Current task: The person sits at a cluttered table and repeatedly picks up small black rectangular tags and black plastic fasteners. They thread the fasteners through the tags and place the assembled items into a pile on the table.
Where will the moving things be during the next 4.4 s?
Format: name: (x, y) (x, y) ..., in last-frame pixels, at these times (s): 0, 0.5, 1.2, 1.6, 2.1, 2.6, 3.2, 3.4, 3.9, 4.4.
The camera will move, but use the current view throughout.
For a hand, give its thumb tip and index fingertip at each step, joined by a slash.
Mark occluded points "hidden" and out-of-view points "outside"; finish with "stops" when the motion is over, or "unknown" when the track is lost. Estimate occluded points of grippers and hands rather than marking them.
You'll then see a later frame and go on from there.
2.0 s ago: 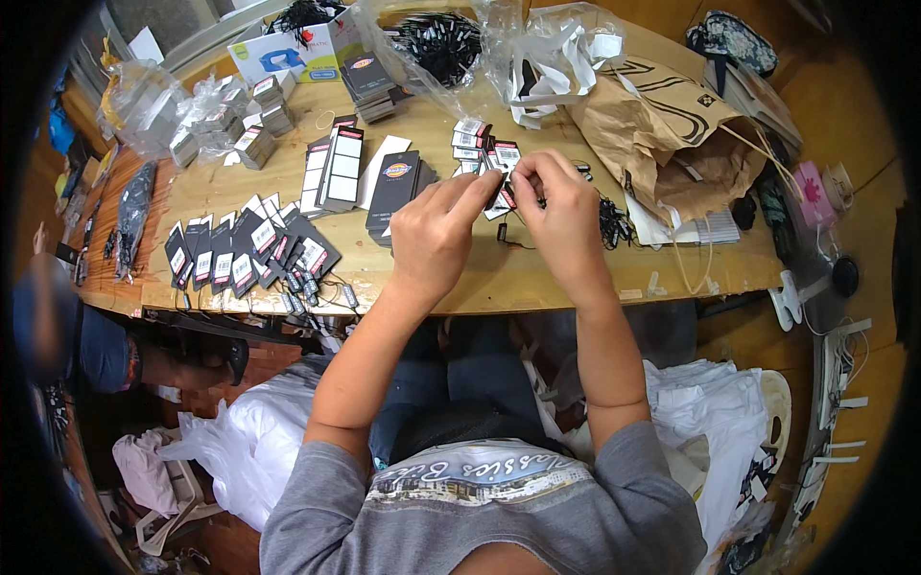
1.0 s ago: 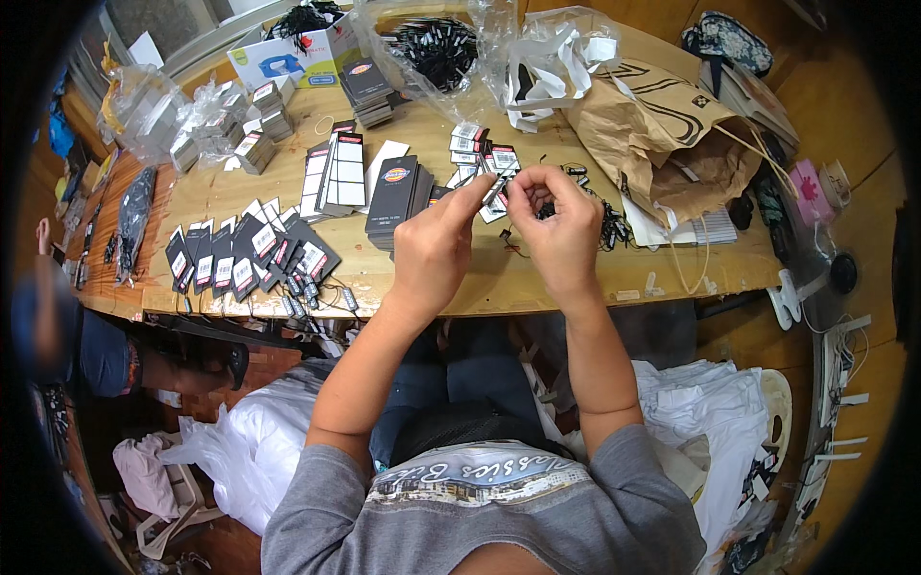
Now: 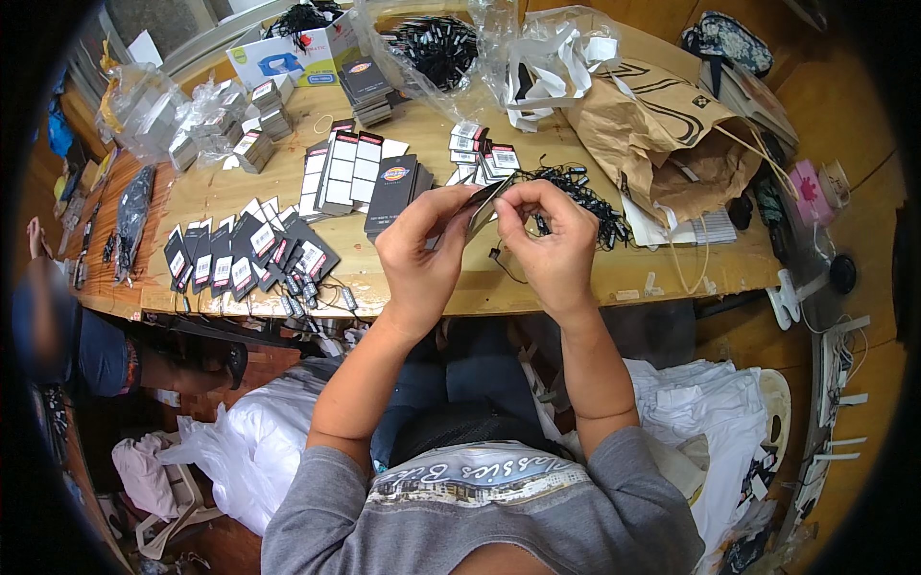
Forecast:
black hang tag set with barcode label: (482, 206) (475, 237) (464, 215) (489, 236) (484, 265) (477, 259) (479, 262) (482, 270) (517, 305) (502, 350)
black string fastener: (498, 254) (499, 258) (528, 225) (545, 221) (539, 229) (531, 228) (534, 236) (534, 238) (557, 252) (497, 282)
left hand: (463, 213)/(469, 191) (465, 220)/(481, 200) (432, 202)/(426, 199) (443, 193)/(442, 187) (507, 228)/(517, 210) (518, 240)/(509, 201) (522, 240)/(509, 199) (528, 242)/(516, 199) (539, 336)/(539, 260) (504, 334)/(523, 322)
right hand: (502, 206)/(512, 201) (507, 203)/(513, 199) (526, 233)/(517, 227) (551, 216)/(543, 209) (564, 219)/(554, 216) (546, 206)/(541, 212) (544, 211)/(543, 217) (540, 219)/(541, 221) (570, 237)/(590, 225) (502, 267)/(508, 261)

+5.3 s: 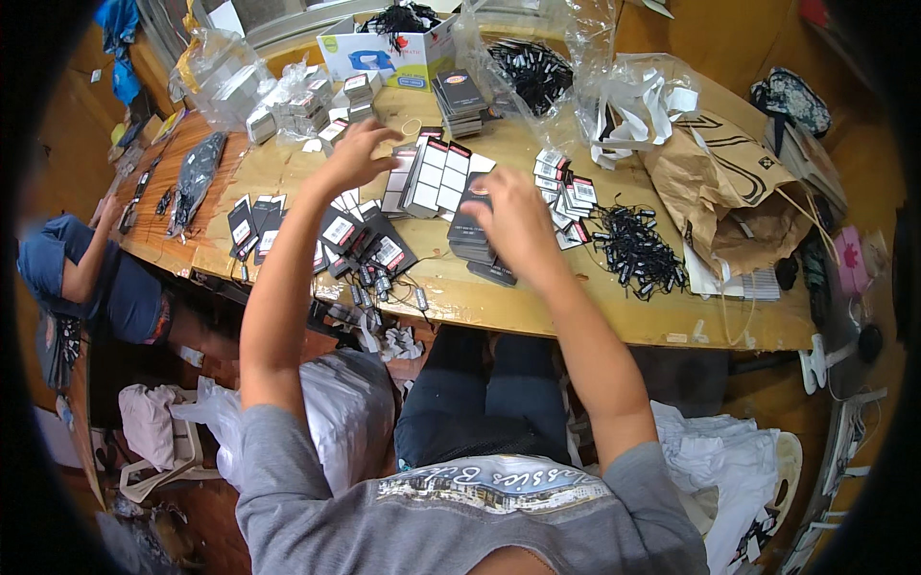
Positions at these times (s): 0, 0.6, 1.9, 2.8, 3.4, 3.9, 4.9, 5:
black logo hang tag: (471, 210) (481, 190) (520, 184) (568, 227) (534, 222) (559, 250) (553, 219) (560, 224)
long white grid tag: (429, 175) (451, 151) (529, 239) (548, 272) (529, 275) (565, 301) hidden hidden
small barcode tag: (581, 191) (581, 191) (588, 186) (584, 223) (543, 211) (561, 236) (582, 214) (586, 218)
black string fastener: hidden hidden hidden hidden (639, 200) (690, 174) (588, 265) (587, 268)
left hand: (392, 166)/(399, 142) (462, 140)/(449, 112) (506, 147)/(517, 144) (582, 195)/(587, 189) (533, 185)/(540, 180) (547, 213)/(557, 208) (564, 221)/(561, 202) (568, 225)/(566, 203)
right hand: (469, 208)/(478, 188) (487, 169)/(497, 153) (588, 182)/(597, 168) (608, 199)/(606, 189) (645, 197)/(642, 196) (713, 169)/(706, 169) (588, 225)/(591, 226) (588, 225)/(595, 226)

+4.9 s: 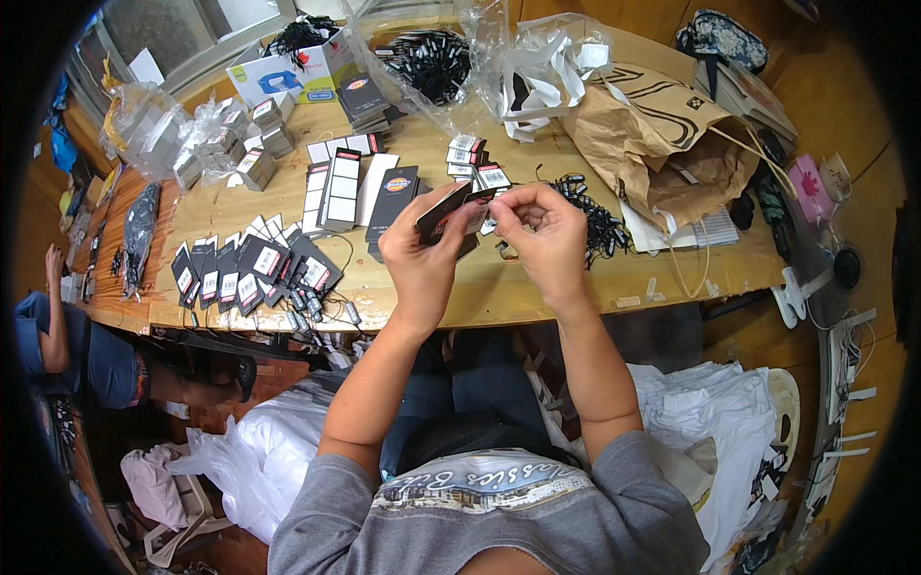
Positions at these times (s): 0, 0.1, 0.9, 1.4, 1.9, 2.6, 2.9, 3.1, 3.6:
black logo hang tag: (443, 211) (450, 215) (485, 207) (502, 211) (488, 244) (485, 246) (483, 263) (485, 284) (484, 262)
long white grid tag: hidden hidden (449, 233) (453, 237) (457, 240) (442, 255) (473, 306) (486, 327) (442, 231)
black string fastener: (504, 247) (503, 251) (497, 260) (501, 269) (501, 274) (497, 274) (498, 274) (498, 274) (537, 255)
left hand: (467, 208)/(460, 189) (472, 211)/(464, 190) (470, 233)/(466, 201) (470, 243)/(494, 214) (451, 226)/(462, 204) (471, 245)/(480, 225) (471, 234)/(471, 224) (476, 232)/(468, 227) (413, 214)/(408, 212)
right hand: (495, 206)/(500, 206) (496, 206)/(503, 206) (505, 218)/(518, 212) (512, 221)/(520, 222) (503, 232)/(511, 230) (501, 237)/(514, 234) (490, 244)/(503, 238) (494, 245)/(501, 233) (543, 256)/(538, 242)

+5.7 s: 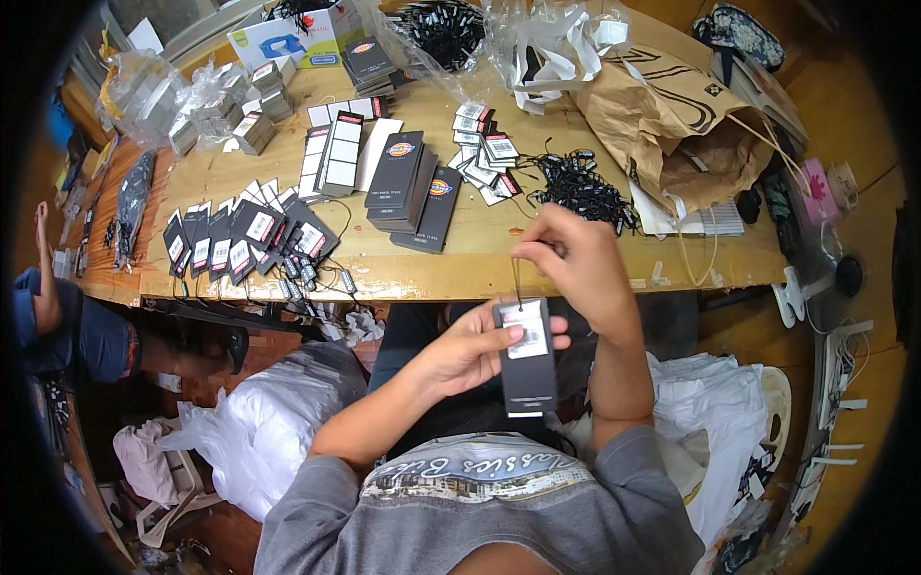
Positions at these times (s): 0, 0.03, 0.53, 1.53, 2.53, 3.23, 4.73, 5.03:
black logo hang tag: (527, 359) (518, 355) (491, 339) hidden (257, 222) stops
long white grid tag: (525, 413) (522, 411) (473, 386) hidden hidden hidden hidden hidden
small barcode tag: (524, 329) (517, 325) (494, 312) hidden (261, 225) stops
black logo hang tag: (394, 170) (394, 170) (394, 170) (394, 170) (404, 130) (419, 190) (443, 229) (455, 238)
long white grid tag: (341, 149) (341, 149) (341, 149) (351, 149) (373, 96) (419, 256) (435, 286) (445, 296)
small barcode tag: (501, 148) (501, 148) (501, 148) (501, 148) hidden (503, 150) (446, 202) (461, 214)
black string fastener: hidden hidden hidden hidden hidden hidden (550, 210) (555, 163)
left hand: (524, 330)/(541, 300) (522, 332)/(539, 307) (492, 333)/(501, 322) (362, 154)/(359, 104) (379, 91)/(383, 84) (403, 144)/(406, 146) (433, 180)/(440, 174) (448, 193)/(456, 185)
right hand: (520, 248)/(532, 239) (517, 250)/(528, 242) (507, 258)/(512, 254) outside (416, 84)/(419, 80) (505, 141)/(516, 130) (552, 225)/(552, 214) (559, 177)/(561, 175)

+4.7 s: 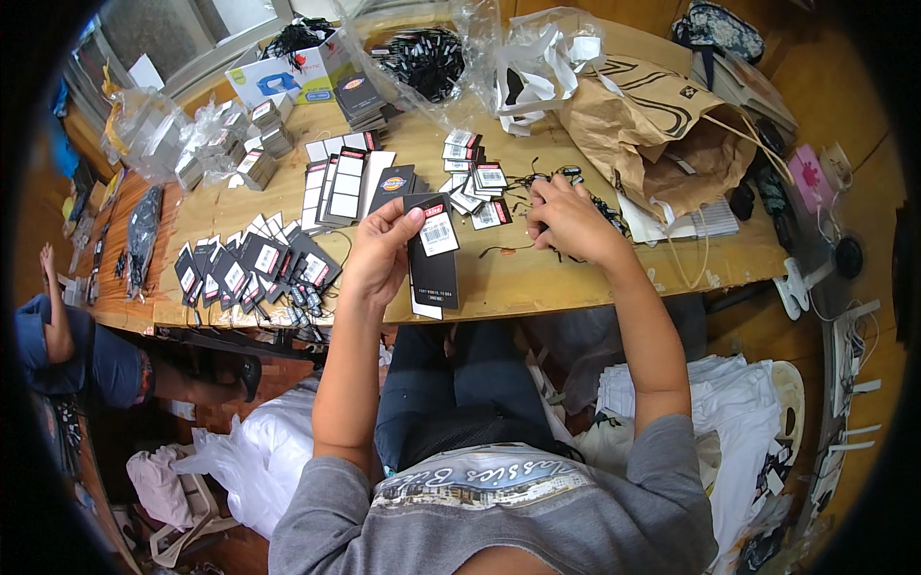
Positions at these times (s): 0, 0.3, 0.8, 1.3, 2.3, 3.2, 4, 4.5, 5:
black logo hang tag: (433, 254) (445, 262) (516, 241) (503, 253) (470, 229) (466, 184) (474, 187) (484, 179) (485, 186)
long white grid tag: (426, 308) (436, 315) (491, 287) (490, 293) (470, 280) hidden (447, 191) (458, 185) (470, 179)
small barcode tag: (436, 229) (450, 239) (528, 221) (511, 232) (470, 197) (485, 167) hidden hidden hidden
black string fastener: (538, 227) (537, 182) (526, 151) (525, 152) (545, 158) (529, 181) (532, 186) (531, 188) (527, 200)
left hand: (421, 209)/(428, 203) (436, 220)/(444, 212) (517, 195)/(532, 176) (507, 207)/(532, 194) (455, 183)/(455, 181) (470, 190)/(468, 166) (469, 193)/(461, 177) (465, 196)/(474, 167) (462, 193)/(465, 174)
right hand: (541, 242)/(540, 231) (542, 195)/(544, 193) (528, 141)/(526, 135) (501, 90)/(504, 92) (552, 118)/(544, 118) (496, 181)/(501, 180) (505, 178)/(512, 177) (501, 183)/(509, 178) (499, 189)/(511, 184)

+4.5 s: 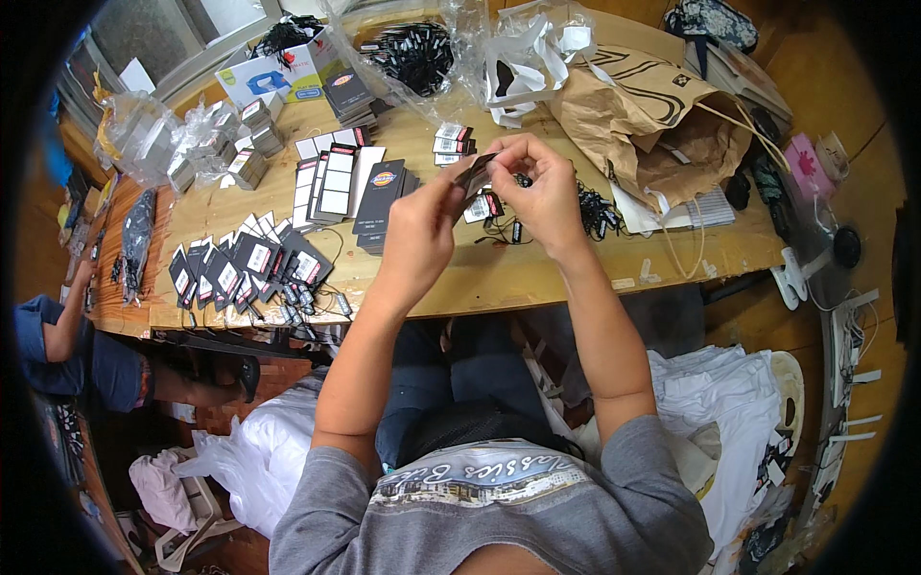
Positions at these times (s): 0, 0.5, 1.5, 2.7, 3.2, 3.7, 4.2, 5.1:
black logo hang tag: (473, 172) (473, 179) (462, 192) (462, 245) (440, 277) (418, 310) (491, 290) (462, 371)
long white grid tag: (446, 179) (457, 172) (428, 245) hidden hidden hidden (483, 312) (438, 406)
black string fastener: (521, 180) (517, 192) (507, 181) (510, 199) (503, 207) (506, 205) (533, 211) (469, 301)
left hand: (454, 190)/(462, 160) (450, 187)/(452, 167) (463, 163)/(463, 156) (481, 203)/(483, 176) (486, 213)/(480, 181) (485, 211)/(473, 176) (502, 270)/(491, 180) (455, 347)/(469, 325)
right hand: (490, 175)/(498, 170) (487, 182)/(499, 176) (482, 178)/(490, 166) (524, 199)/(518, 175) (519, 206)/(512, 186) (524, 205)/(517, 185) (544, 220)/(540, 200) (478, 286)/(476, 282)

